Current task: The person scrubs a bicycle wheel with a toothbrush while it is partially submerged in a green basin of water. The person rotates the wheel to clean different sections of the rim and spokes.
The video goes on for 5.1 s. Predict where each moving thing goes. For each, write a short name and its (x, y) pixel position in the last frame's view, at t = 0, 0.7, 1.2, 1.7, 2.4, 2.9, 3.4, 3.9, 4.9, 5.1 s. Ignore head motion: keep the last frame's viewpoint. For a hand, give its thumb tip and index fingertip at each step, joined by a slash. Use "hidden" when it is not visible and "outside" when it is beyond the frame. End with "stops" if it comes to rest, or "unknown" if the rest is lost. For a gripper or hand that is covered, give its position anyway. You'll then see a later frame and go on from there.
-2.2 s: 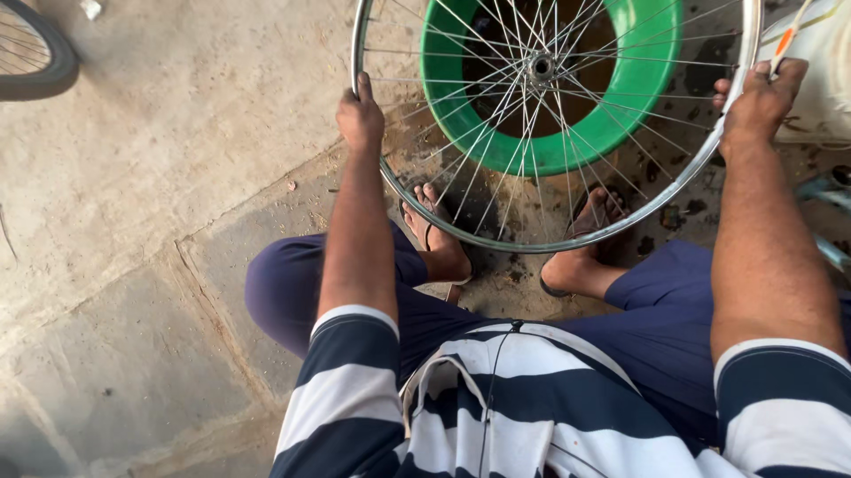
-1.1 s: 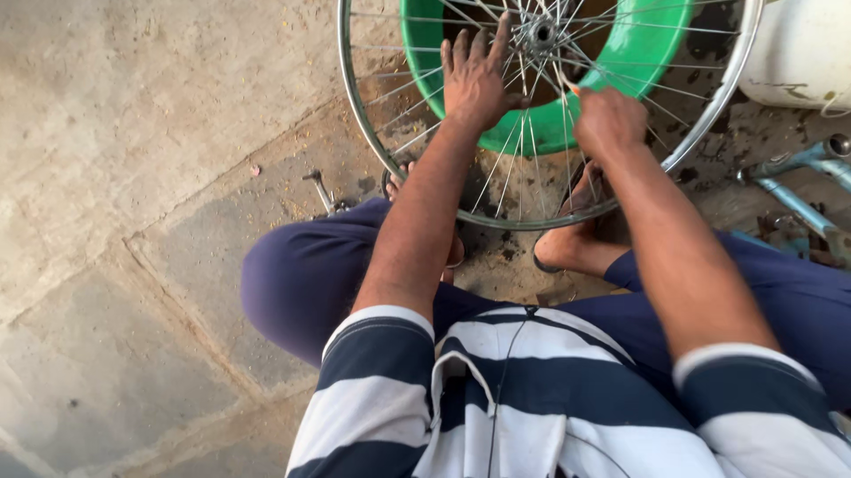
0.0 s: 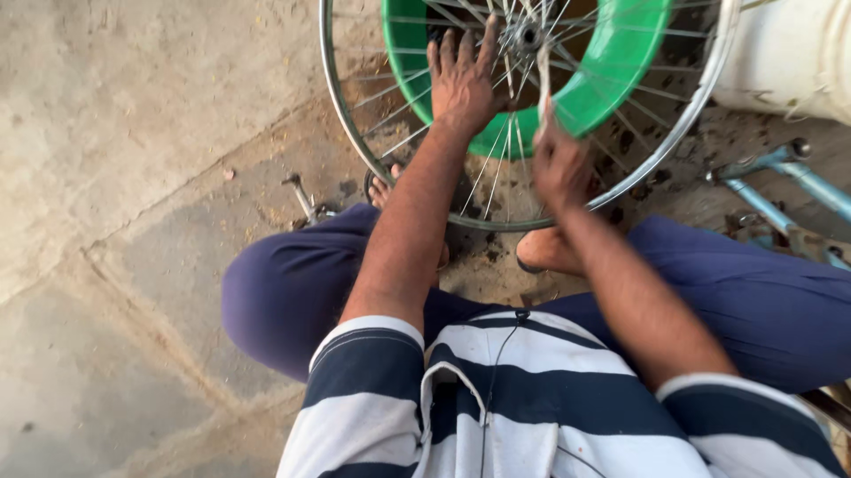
silver spoked bicycle wheel: (528, 36) (537, 28) (537, 23) (539, 27) (533, 34) (542, 26) (539, 30) (542, 32) (540, 30) (535, 27)
white and orange toothbrush: (545, 90) (533, 62) (532, 69) (598, 105) (580, 14) outside (618, 105) (559, 76) (551, 71) (571, 76)
left hand: (518, 101)/(489, 6) (523, 101)/(476, 21) stops
right hand: (545, 123)/(552, 97) (548, 114)/(544, 84) (542, 112)/(540, 80) (612, 116)/(607, 102) outside outside (649, 113)/(645, 101) (591, 93)/(589, 85) (577, 95)/(576, 87) (586, 101)/(584, 90)

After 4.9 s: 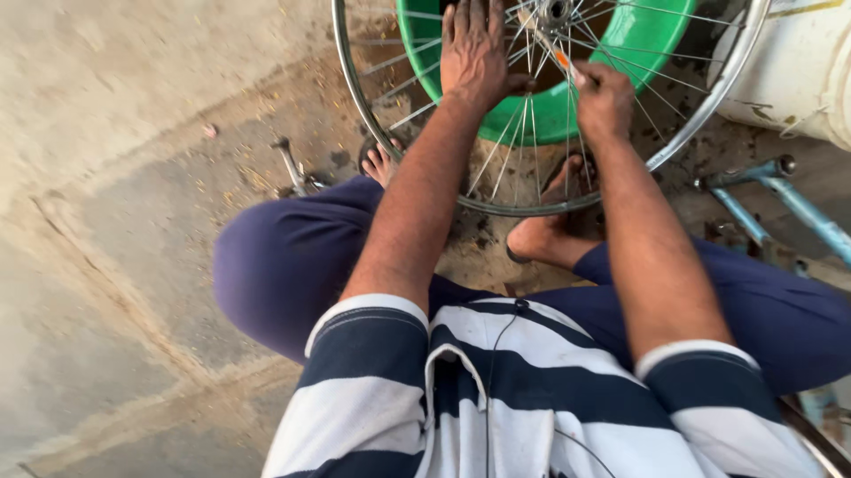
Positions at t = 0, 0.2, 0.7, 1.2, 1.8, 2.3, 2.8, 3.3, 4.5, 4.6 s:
silver spoked bicycle wheel: (556, 9) (551, 6) (549, 15) (550, 12) outside (547, 12) (545, 16) (542, 9) (554, 8) (562, 7)
white and orange toothbrush: (558, 56) (577, 64) (567, 71) (635, 94) (563, 127) (564, 93) (544, 83) (533, 77) (541, 128) (559, 130)
left hand: (535, 85)/outside (531, 86)/outside (532, 89)/outside (527, 53)/(489, 3) (488, 33)/outside (501, 41)/(497, 21) (502, 43)/(495, 23) (502, 37)/(489, 27) (463, 26)/(467, 13) (474, 32)/(471, 24)
right hand: (581, 84)/(581, 76) (589, 91)/(588, 79) (578, 93)/(579, 83) (654, 123)/(655, 106) (588, 162)/(583, 135) (578, 126)/(571, 101) (552, 109)/(546, 84) (554, 110)/(550, 87) (566, 149)/(556, 131) (581, 156)/(571, 130)

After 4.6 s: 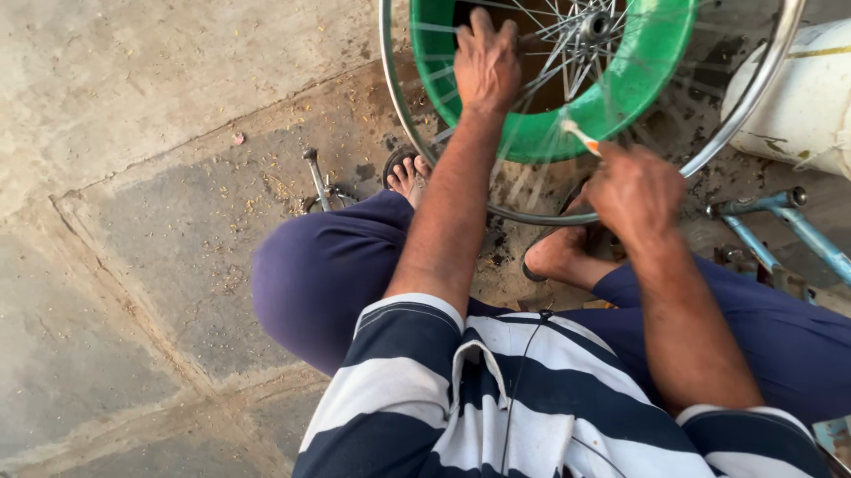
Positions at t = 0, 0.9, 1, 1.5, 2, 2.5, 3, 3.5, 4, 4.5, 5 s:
silver spoked bicycle wheel: (598, 25) (596, 12) (596, 18) (593, 21) outside outside (574, 5) (594, 13) (612, 26) (560, 40) (568, 25)
white and orange toothbrush: (589, 142) (561, 103) (557, 107) (589, 65) (597, 57) (658, 82) (566, 94) (581, 85) (600, 63) (566, 102) (561, 67)
left hand: (510, 42)/(507, 35) (509, 53)/outside (508, 54)/outside (509, 52)/(528, 6) (513, 28)/outside (536, 47)/(507, 4) (512, 38)/outside (518, 28)/outside (539, 42)/(551, 2) (482, 48)/outside (487, 39)/outside
right hand: (610, 169)/(601, 143) (572, 130)/(577, 130) (561, 129)/(567, 124) (614, 100)/(617, 84) (609, 74)/(614, 63) (665, 115)/(668, 105) (584, 117)/(582, 98) (606, 101)/(600, 89) (608, 102)/(611, 92) (562, 108)/(562, 104) (559, 107)/(562, 101)

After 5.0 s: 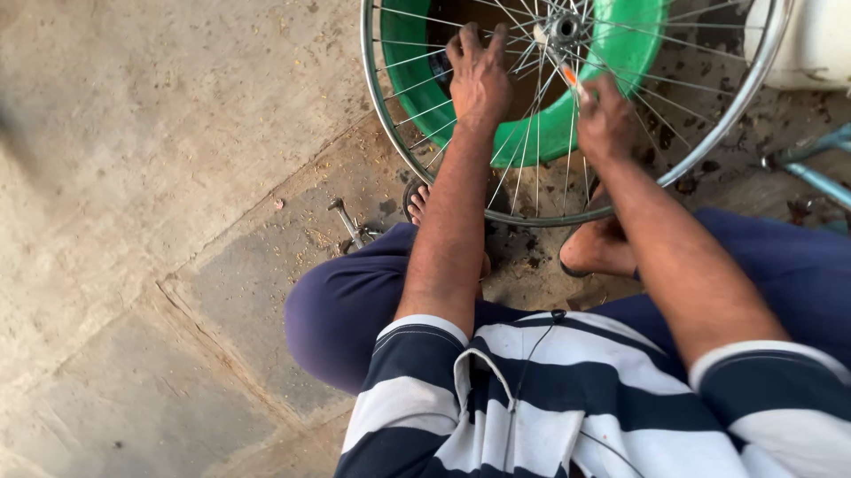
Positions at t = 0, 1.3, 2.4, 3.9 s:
silver spoked bicycle wheel: (565, 28) (556, 47) (547, 57) outside
white and orange toothbrush: (566, 72) (564, 156) (543, 109) (552, 104)
left hand: (488, 69)/(501, 26) (515, 74)/(503, 35) (515, 99)/(495, 71) (283, 59)/(316, 63)
right hand: (587, 105)/(589, 98) (603, 169)/(595, 158) (554, 146)/(565, 123) outside/(796, 8)

